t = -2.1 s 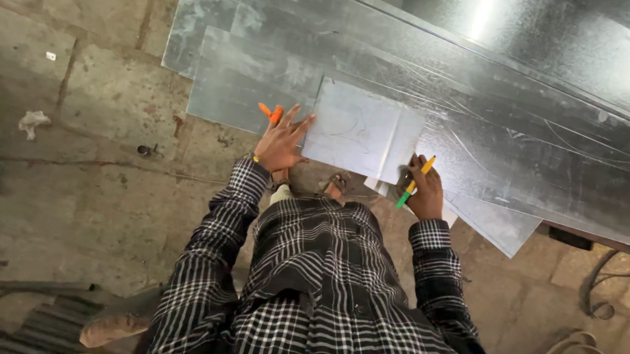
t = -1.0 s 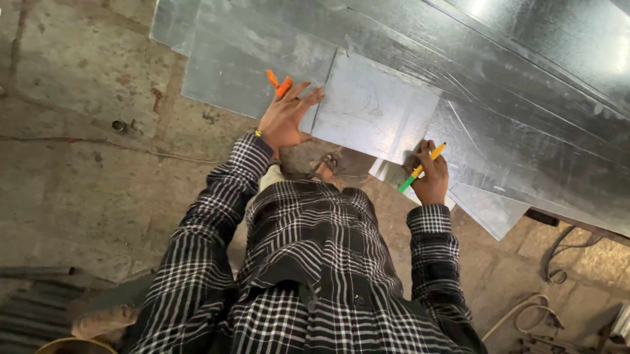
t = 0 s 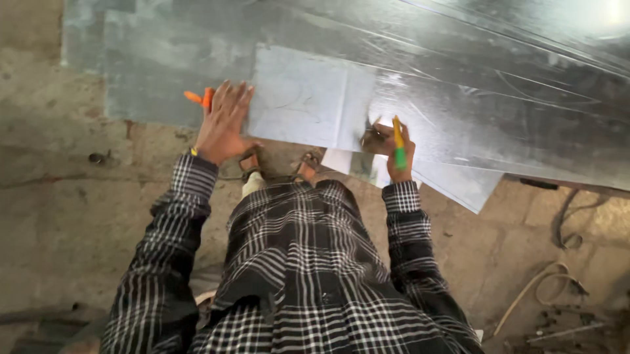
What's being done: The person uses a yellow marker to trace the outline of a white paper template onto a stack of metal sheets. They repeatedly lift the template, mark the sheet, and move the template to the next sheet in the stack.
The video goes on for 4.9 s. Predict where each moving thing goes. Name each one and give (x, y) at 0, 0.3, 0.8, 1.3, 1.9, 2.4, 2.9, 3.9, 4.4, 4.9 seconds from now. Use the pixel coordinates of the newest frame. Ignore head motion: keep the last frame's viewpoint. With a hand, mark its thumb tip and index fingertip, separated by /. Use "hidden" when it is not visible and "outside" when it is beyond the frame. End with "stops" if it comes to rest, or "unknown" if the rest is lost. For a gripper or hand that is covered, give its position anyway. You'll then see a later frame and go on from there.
pale rectangular template: (310, 98) (304, 107) (300, 103) (298, 103) (294, 98) (329, 112) (335, 115) (322, 104) (316, 103) (306, 105)
yellow marker with green end: (399, 143) (395, 103) (388, 94) (383, 152) (388, 154) (396, 161) (393, 162) (388, 154) (395, 148) (397, 97)
small orange pen-like tool: (201, 98) (262, 108) (260, 108) (259, 108) (254, 99) (285, 116) (236, 113) (222, 104) (212, 103) (267, 104)
left hand: (258, 147)/(249, 90) (318, 148)/(326, 106) (315, 147)/(323, 106) (313, 145)/(321, 104) (306, 139)/(314, 100) (338, 160)/(339, 123) (292, 166)/(293, 110) (268, 153)/(259, 101) (271, 153)/(262, 99) (316, 148)/(326, 111)
right hand: (390, 136)/(390, 120) (385, 95)/(384, 88) (380, 85)/(380, 81) (372, 140)/(372, 136) (379, 142)/(375, 140) (377, 174)/(388, 146) (381, 165)/(383, 150) (372, 158)/(377, 143) (379, 144)/(384, 130) (387, 86)/(385, 84)

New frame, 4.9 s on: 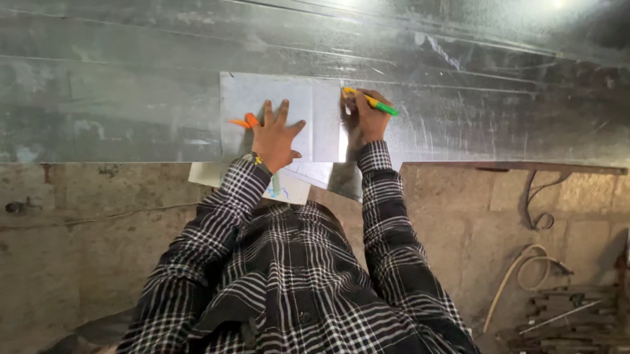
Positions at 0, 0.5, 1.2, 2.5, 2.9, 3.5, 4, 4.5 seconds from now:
pale rectangular template: (283, 118) (281, 114) (279, 112) (324, 121) (303, 114) (298, 105) (299, 107) (284, 111)
yellow marker with green end: (370, 101) (377, 122) (375, 152) (385, 152) (371, 149) (367, 144) (372, 141) (373, 92)
small orange pen-like tool: (245, 121) (244, 119) (242, 119) (226, 119) (199, 118) (197, 118) (197, 117) (247, 113)
left hand: (298, 158)/(304, 122) (298, 155)/(305, 119) (295, 154)/(302, 118) (273, 163)/(268, 114) (251, 165)/(240, 110) (249, 159)/(238, 112) (250, 161)/(239, 110) (297, 151)/(304, 115)
right hand: (359, 92)/(357, 90) (366, 115)/(364, 114) (364, 143)/(362, 144) (369, 161)/(375, 142) (356, 162)/(360, 137) (354, 155)/(355, 133) (353, 147)/(366, 126) (363, 84)/(364, 83)

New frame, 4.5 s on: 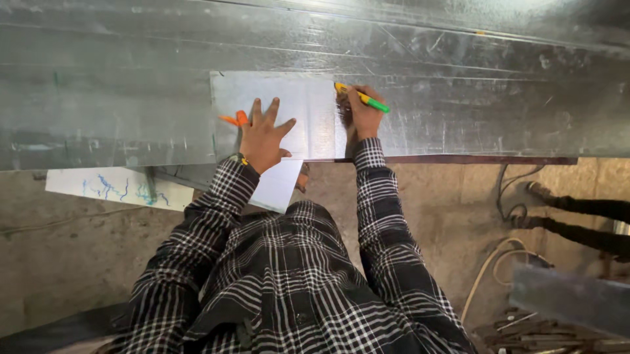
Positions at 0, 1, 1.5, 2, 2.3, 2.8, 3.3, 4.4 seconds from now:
pale rectangular template: (275, 116) (272, 115) (258, 118) (256, 108) (313, 133) (271, 145) (267, 124) (265, 111)
yellow marker with green end: (361, 97) (360, 147) (366, 147) (405, 58) (370, 157) (341, 167) (339, 154) (338, 145)
small orange pen-like tool: (236, 119) (235, 121) (212, 124) (210, 112) (278, 136) (161, 161) (162, 143) (168, 125)
left hand: (288, 156)/(295, 121) (288, 156)/(295, 121) (273, 162)/(273, 119) (271, 144)/(271, 105) (328, 175)/(330, 138) (216, 181)/(206, 142) (221, 173)/(202, 129) (222, 161)/(206, 119)
right hand: (352, 89)/(353, 88) (350, 140)/(352, 139) (354, 141)/(357, 128) (395, 46)/(385, 32) (355, 180)/(360, 147) (335, 182)/(331, 158) (332, 164)/(326, 146) (333, 152)/(327, 140)

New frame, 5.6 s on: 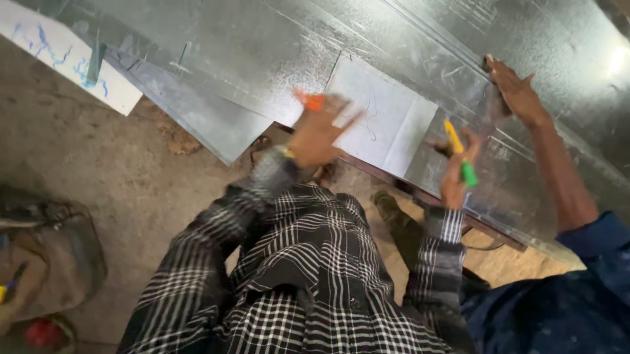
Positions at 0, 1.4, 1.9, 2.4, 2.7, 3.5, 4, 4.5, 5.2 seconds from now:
pale rectangular template: (377, 114) (387, 130) (387, 128) (384, 122) (384, 121) (383, 120) (380, 117) (369, 111) (353, 118)
yellow marker with green end: (460, 152) (383, 44) (375, 46) (468, 147) (457, 139) (455, 163) (437, 173) (445, 174) (366, 170)
small orange pen-like tool: (309, 100) (365, 122) (364, 121) (348, 117) (346, 117) (345, 116) (341, 113) (328, 95) (299, 118)
left hand: (346, 155)/(362, 110) (396, 145)/(403, 131) (394, 149)/(404, 131) (379, 141)/(396, 127) (372, 157)/(397, 128) (373, 145)/(398, 127) (366, 153)/(392, 127) (359, 142)/(378, 108) (313, 141)/(336, 124)
right hand: (455, 147)/(451, 136) (371, 64)/(370, 56) (368, 64)/(369, 52) (461, 136)/(463, 134) (451, 128)/(452, 127) (449, 153)/(447, 152) (431, 162)/(430, 161) (440, 165)/(447, 156) (366, 168)/(364, 159)

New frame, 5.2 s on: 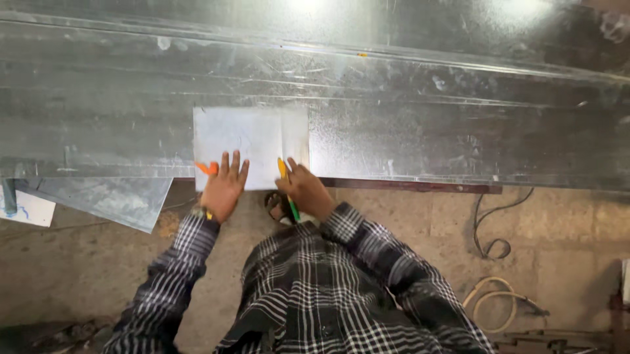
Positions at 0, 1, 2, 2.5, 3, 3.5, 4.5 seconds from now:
pale rectangular template: (251, 148) (307, 147) (333, 157) (333, 157) (337, 151) (335, 141) (335, 138)
yellow marker with green end: (288, 189) (363, 180) (446, 139) (448, 147) (402, 180) (399, 176) (423, 162)
small orange pen-like tool: (207, 168) (239, 165) (198, 135) (202, 148) (244, 154) (242, 150) (249, 149)
left hand: (232, 183)/(245, 158) (271, 186)/(281, 163) (256, 146)/(240, 120) (254, 145)/(232, 127) (286, 188)/(281, 145) (278, 177)/(278, 142) (298, 179)/(293, 137)
right hand: (287, 187)/(282, 179) (352, 186)/(355, 168) (427, 136)/(460, 118) (431, 141)/(471, 128) (386, 193)/(397, 176) (388, 183)/(395, 173) (413, 156)/(414, 147)

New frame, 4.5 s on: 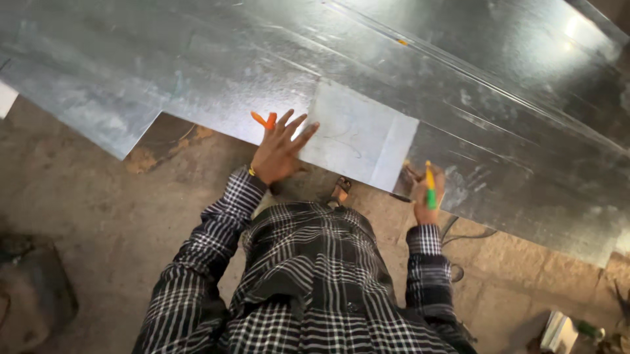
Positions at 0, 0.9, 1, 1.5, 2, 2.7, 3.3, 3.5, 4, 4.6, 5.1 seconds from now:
pale rectangular template: (357, 137) (337, 126) (336, 127) (337, 128) (329, 132) (239, 143) (320, 136) (319, 132) (321, 124) (321, 118) (315, 119)
yellow marker with green end: (430, 185) (412, 142) (415, 159) (399, 180) (409, 196) (381, 200) (375, 182) (373, 182) (375, 181) (375, 178) (405, 153)
small orange pen-like tool: (266, 121) (308, 119) (307, 118) (307, 120) (283, 117) (188, 145) (226, 139) (217, 122) (227, 104) (229, 100) (257, 104)
left hand: (305, 166)/(315, 123) (346, 164)/(361, 132) (346, 164)/(362, 131) (346, 165)/(360, 131) (328, 162)/(337, 125) (219, 176)/(237, 151) (269, 170)/(274, 134) (259, 159)/(262, 120) (265, 160)/(267, 105) (263, 151)/(267, 101) (291, 157)/(307, 116)
right hand: (423, 176)/(425, 167) (398, 136)/(401, 140) (403, 150)/(405, 151) (390, 168)/(387, 167) (406, 186)/(408, 174) (375, 193)/(374, 180) (362, 184)/(371, 174) (359, 189)/(370, 176) (360, 180)/(372, 172) (361, 177)/(372, 169) (409, 144)/(400, 135)

